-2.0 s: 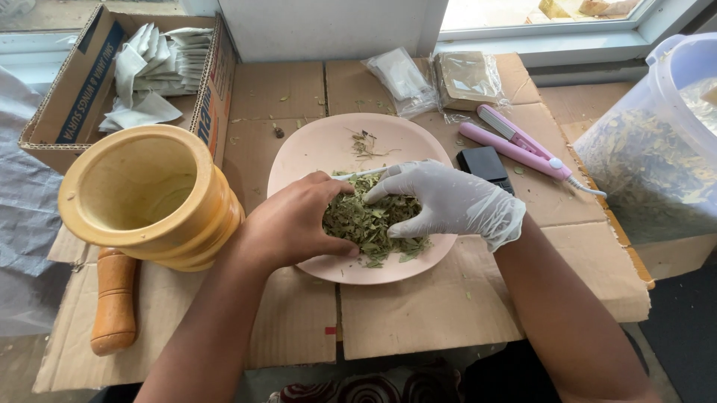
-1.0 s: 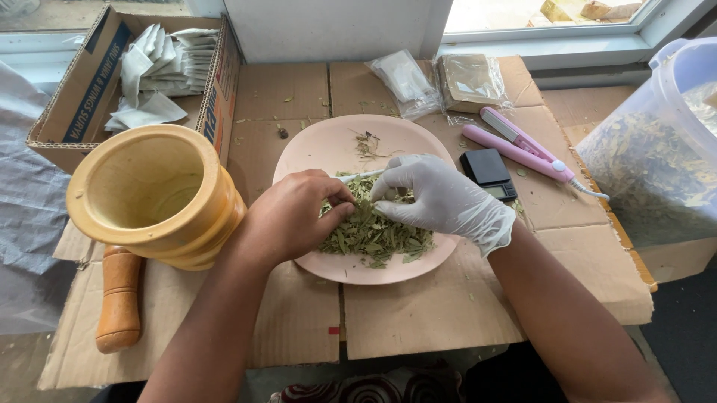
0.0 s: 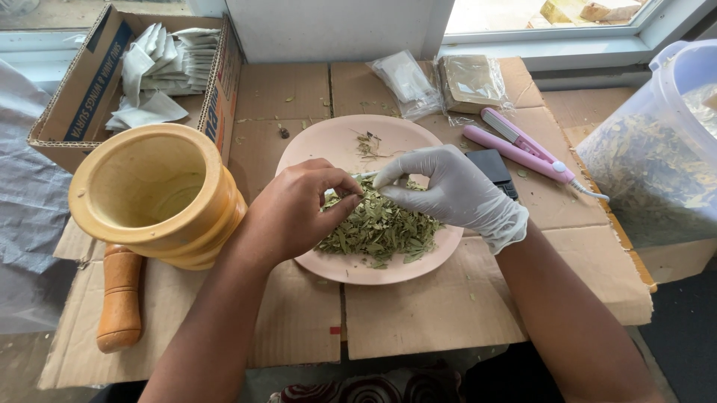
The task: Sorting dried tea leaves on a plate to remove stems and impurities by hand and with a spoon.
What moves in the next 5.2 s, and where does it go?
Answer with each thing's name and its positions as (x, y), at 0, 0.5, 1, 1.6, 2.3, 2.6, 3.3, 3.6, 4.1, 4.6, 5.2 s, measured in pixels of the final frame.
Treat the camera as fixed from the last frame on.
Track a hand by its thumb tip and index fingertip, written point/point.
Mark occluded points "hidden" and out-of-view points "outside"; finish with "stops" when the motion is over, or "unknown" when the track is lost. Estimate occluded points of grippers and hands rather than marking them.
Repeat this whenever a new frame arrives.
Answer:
left hand: (356, 199)/(356, 197) (360, 210)/(353, 188) (358, 192)/(364, 196) (346, 182)/(353, 186) (353, 187)/(353, 193) (352, 187)/(354, 183) (373, 234)/(361, 231) (366, 222)/(359, 217) (356, 216)/(353, 203) (376, 234)/(374, 225) (360, 182)/(358, 184)
right hand: (380, 193)/(371, 186) (380, 189)/(375, 177) (377, 193)/(370, 181) (381, 188)/(374, 172) (379, 182)/(369, 172) (378, 175)/(373, 167) (384, 165)/(382, 156) (385, 164)/(382, 156) (385, 165)/(383, 158) (385, 168)/(383, 159) (375, 180)/(372, 169)

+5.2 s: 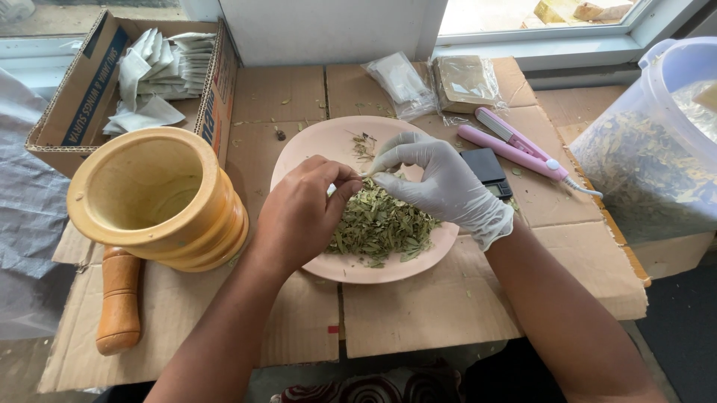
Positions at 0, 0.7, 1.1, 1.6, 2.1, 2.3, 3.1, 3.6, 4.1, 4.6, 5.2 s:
thin tea stem: (364, 177) (364, 176) (365, 176) (370, 155) (363, 141) (362, 146) hidden hidden hidden hidden hidden
left hand: (355, 182)/(353, 184) (354, 179)/(358, 180) (355, 177)/(359, 180) (355, 180)/(357, 176) (353, 190)/(351, 180) (350, 189)/(347, 178) (348, 188)/(345, 176) (347, 195)/(341, 184) (349, 195)/(342, 183) (349, 197)/(343, 184) (364, 192)/(362, 185)
right hand: (371, 180)/(367, 169) (366, 179)/(367, 172) (366, 176)/(367, 171) (372, 159)/(373, 152) (371, 149)/(367, 143) (389, 148)/(372, 150) (403, 150)/(384, 150) (416, 177)/(406, 172) (392, 183)/(397, 172) (388, 185)/(397, 182) (375, 191)/(377, 191)

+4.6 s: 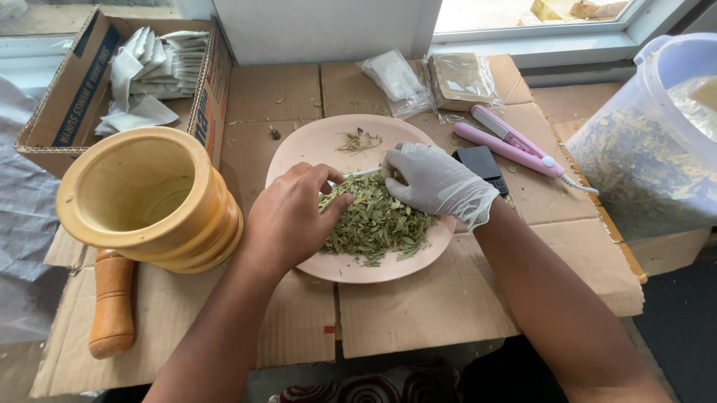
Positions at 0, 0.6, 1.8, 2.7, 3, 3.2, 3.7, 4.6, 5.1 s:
thin tea stem: hidden (365, 183) (358, 172) (355, 168) (352, 158) hidden hidden hidden hidden
left hand: (345, 196)/(339, 183) (359, 191)/(357, 184) (349, 178)/(352, 181) (350, 167)/(350, 172) (344, 182)/(336, 181) (325, 218)/(328, 211) (340, 235)/(335, 234) (344, 201)/(339, 183) (340, 195)/(344, 194)
right hand: (384, 184)/(393, 180) (370, 190)/(373, 189) (360, 177)/(358, 167) (355, 172)/(353, 162) (358, 154)/(349, 151) (363, 144)/(373, 101) (368, 168)/(360, 150) (360, 193)/(353, 187) (358, 191)/(354, 186)

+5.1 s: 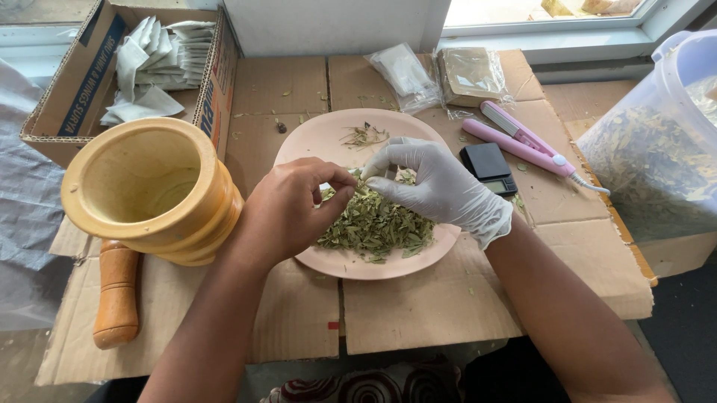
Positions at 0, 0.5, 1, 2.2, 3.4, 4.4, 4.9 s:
thin tea stem: (360, 181) (359, 175) (365, 169) (366, 132) hidden hidden hidden
left hand: (346, 189)/(350, 188) (340, 184)/(344, 186) (342, 184)/(344, 189) (343, 200)/(343, 191) (354, 206)/(356, 191) (353, 199)/(350, 199) (369, 197)/(369, 194)
right hand: (364, 186)/(360, 181) (365, 189)/(365, 176) (371, 169)/(365, 160) (371, 139)/(371, 131) (412, 220)/(408, 206) (377, 204)/(378, 201) (375, 209)/(373, 205)

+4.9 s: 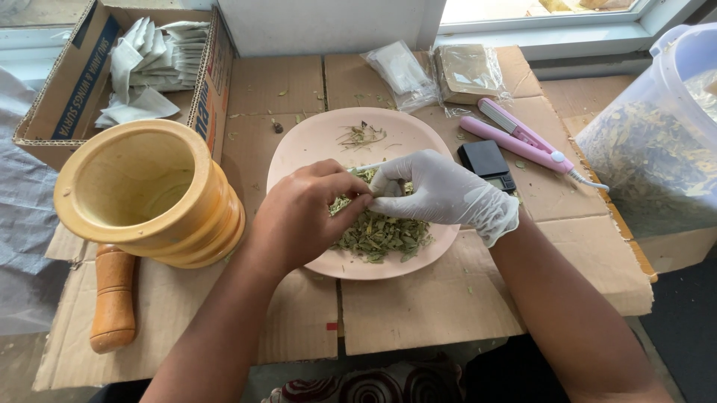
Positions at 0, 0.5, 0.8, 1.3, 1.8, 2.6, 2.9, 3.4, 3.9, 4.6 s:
left hand: (367, 197)/(366, 194) (353, 191)/(349, 191) (350, 188)/(347, 189) (346, 186)/(341, 192) (349, 186)/(344, 190) (351, 190)/(349, 194) (346, 181)/(345, 187) (344, 178)/(344, 181) (340, 175)/(340, 172) (348, 177)/(350, 175)
right hand: (373, 208)/(370, 205) (371, 200)/(370, 198) (380, 198)/(375, 187) (370, 215)/(359, 207) (369, 206)/(362, 200) (367, 194)/(363, 191) (369, 198)/(364, 189) (369, 194)/(365, 187) (362, 189)/(358, 181) (363, 178)/(359, 170)

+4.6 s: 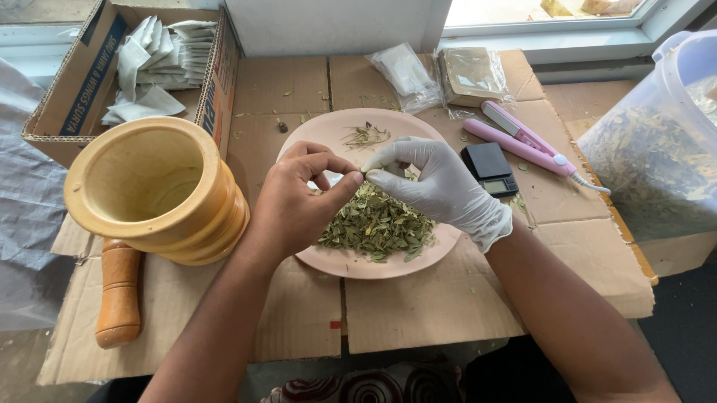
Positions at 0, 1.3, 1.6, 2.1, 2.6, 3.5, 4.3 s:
small dark plant fragment: (363, 174) (360, 176) (362, 181) (379, 140) (364, 141) stops
left hand: (354, 177)/(355, 174) (357, 186)/(355, 188) (361, 182)/(360, 186) (353, 174)/(353, 163) (364, 201)/(362, 190) (360, 199)/(356, 198) (364, 204)/(358, 193)
right hand: (368, 177)/(364, 169) (361, 184)/(356, 170) (364, 184)/(364, 182) (387, 147)/(380, 145) (382, 142)/(380, 129) (366, 191)/(362, 187) (371, 186)/(369, 182)

